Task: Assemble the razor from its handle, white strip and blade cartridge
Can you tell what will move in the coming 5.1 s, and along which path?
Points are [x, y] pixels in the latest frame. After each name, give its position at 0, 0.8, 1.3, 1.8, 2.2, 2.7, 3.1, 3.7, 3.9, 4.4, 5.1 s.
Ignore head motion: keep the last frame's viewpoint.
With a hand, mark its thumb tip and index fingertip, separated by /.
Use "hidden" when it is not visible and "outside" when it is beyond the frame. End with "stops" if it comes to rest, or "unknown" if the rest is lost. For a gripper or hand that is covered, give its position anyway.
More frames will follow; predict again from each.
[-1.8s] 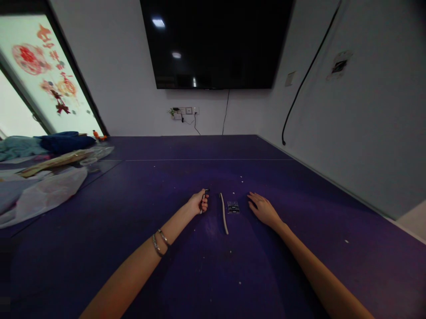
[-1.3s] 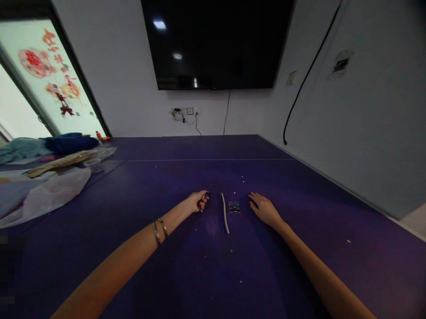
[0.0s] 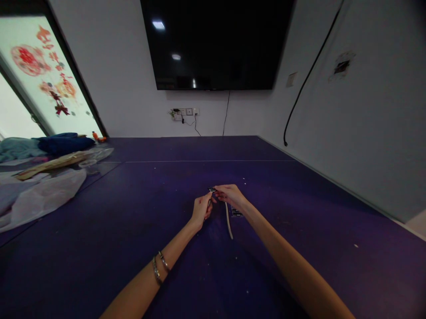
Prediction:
black and silver razor handle: [209, 203] [210, 200] [210, 200] [210, 199] [202, 194] [204, 196] [206, 197] [221, 195] [223, 196] [222, 199] [223, 200]
white toothbrush-like strip: [228, 218] [228, 218] [228, 218] [228, 218] [228, 218] [228, 218] [227, 214] [261, 177] [260, 183] [248, 192] [245, 190]
left hand: [211, 192]/[215, 202] [211, 191]/[215, 200] [212, 192]/[215, 200] [212, 190]/[217, 198] [202, 183]/[209, 190] [204, 185]/[210, 192] [207, 189]/[213, 191] [227, 192]/[222, 191] [228, 198]/[228, 194] [230, 199]/[231, 198] [228, 200]/[230, 200]
right hand: [215, 187]/[214, 189] [216, 186]/[214, 186] [217, 186]/[215, 186] [218, 185]/[215, 184] [213, 191]/[210, 188] [224, 197]/[225, 197] [227, 218]/[230, 221] [264, 184]/[257, 181] [263, 187]/[257, 184] [255, 194]/[245, 188] [255, 194]/[246, 187]

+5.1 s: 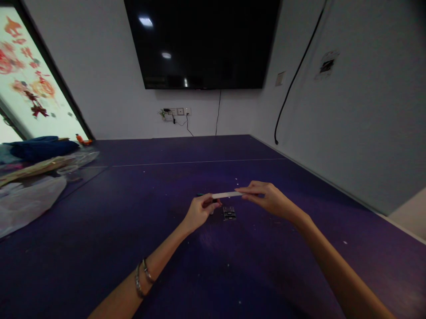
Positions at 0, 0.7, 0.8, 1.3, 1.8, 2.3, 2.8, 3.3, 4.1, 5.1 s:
white toothbrush-like strip: [235, 194] [239, 191] [235, 192] [242, 190] [243, 191] [238, 192] [234, 195] [235, 193] [238, 192] [244, 187]

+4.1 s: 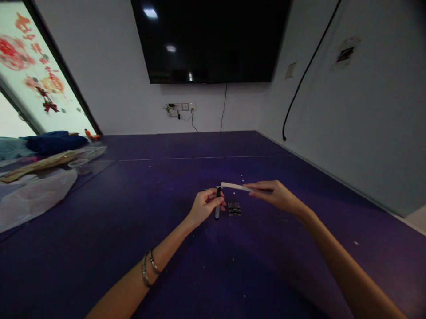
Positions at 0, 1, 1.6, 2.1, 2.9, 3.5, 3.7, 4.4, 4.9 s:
white toothbrush-like strip: [244, 188] [250, 183] [231, 205] [233, 202] [234, 203] [231, 212] [234, 208] [233, 211] [229, 217]
right hand: [252, 194]/[243, 187] [256, 191]/[248, 182] [236, 216]/[231, 202] [235, 213]/[233, 199] [234, 218]/[233, 202] [232, 223]/[232, 208] [232, 223]/[233, 207] [231, 225]/[232, 209] [229, 229]/[229, 214]

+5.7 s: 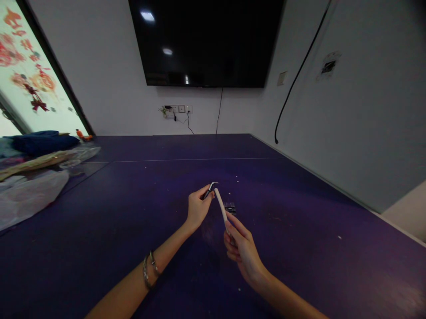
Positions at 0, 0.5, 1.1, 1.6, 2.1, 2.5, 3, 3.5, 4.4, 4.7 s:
black and silver razor handle: [208, 192] [205, 196] [212, 215] [210, 214] [209, 213] [211, 213] [212, 199] [214, 203] [209, 199] [211, 199]
white toothbrush-like strip: [225, 215] [231, 203] [226, 194] [227, 195] [232, 195] [233, 194] [239, 190] [237, 194] [226, 203] [224, 212]
left hand: [214, 193]/[217, 189] [213, 193]/[212, 190] [213, 204]/[216, 204] [212, 203]/[215, 203] [212, 202]/[215, 202] [213, 202]/[216, 203] [217, 194]/[220, 198] [219, 196]/[222, 200] [215, 191]/[216, 194] [216, 193]/[216, 196]
right hand: [228, 219]/[224, 211] [232, 209]/[229, 207] [228, 194]/[231, 199] [229, 195]/[231, 201] [231, 194]/[235, 202] [232, 193]/[236, 200] [242, 190]/[245, 198] [239, 193]/[243, 199] [226, 203]/[224, 207] [225, 209]/[224, 214]

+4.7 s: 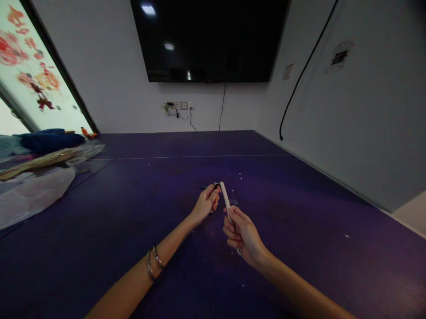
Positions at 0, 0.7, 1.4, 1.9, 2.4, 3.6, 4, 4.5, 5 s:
black and silver razor handle: [214, 196] [218, 201] [208, 190] [207, 189] [208, 192] stops
white toothbrush-like strip: [228, 209] [227, 215] [238, 201] [235, 212] [226, 223] stops
dark blade cartridge: hidden hidden hidden hidden [233, 205] [233, 205] [233, 205] [232, 205] [231, 193]
left hand: [220, 190]/[220, 193] [224, 194]/[224, 196] [213, 181]/[213, 184] [213, 180]/[213, 183] [214, 182]/[215, 185] [214, 185]/[215, 188] [214, 185]/[215, 188] [214, 185]/[215, 188] [217, 187]/[216, 186]
right hand: [229, 206]/[228, 211] [226, 213]/[226, 218] [241, 199]/[231, 201] [230, 206]/[234, 214] [225, 217]/[228, 223] [237, 202]/[234, 205] [234, 204]/[233, 206] [235, 204]/[233, 207] [234, 194]/[231, 195]

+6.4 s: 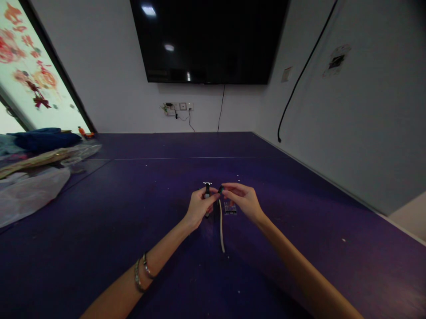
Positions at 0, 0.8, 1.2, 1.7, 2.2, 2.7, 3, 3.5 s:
black and silver razor handle: [208, 198] [211, 202] [206, 197] [206, 198] [204, 194] [220, 203] stops
left hand: [221, 194]/[217, 193] [225, 199]/[222, 198] [219, 190]/[216, 193] [219, 191]/[215, 195] [211, 185]/[214, 188] [227, 201]/[227, 199] [229, 205]/[227, 203] [229, 205]/[226, 203]
right hand: [225, 192]/[222, 186] [224, 198]/[222, 196] [228, 193]/[222, 191] [228, 195]/[221, 189] [227, 193]/[224, 189] [230, 189]/[227, 185] stops

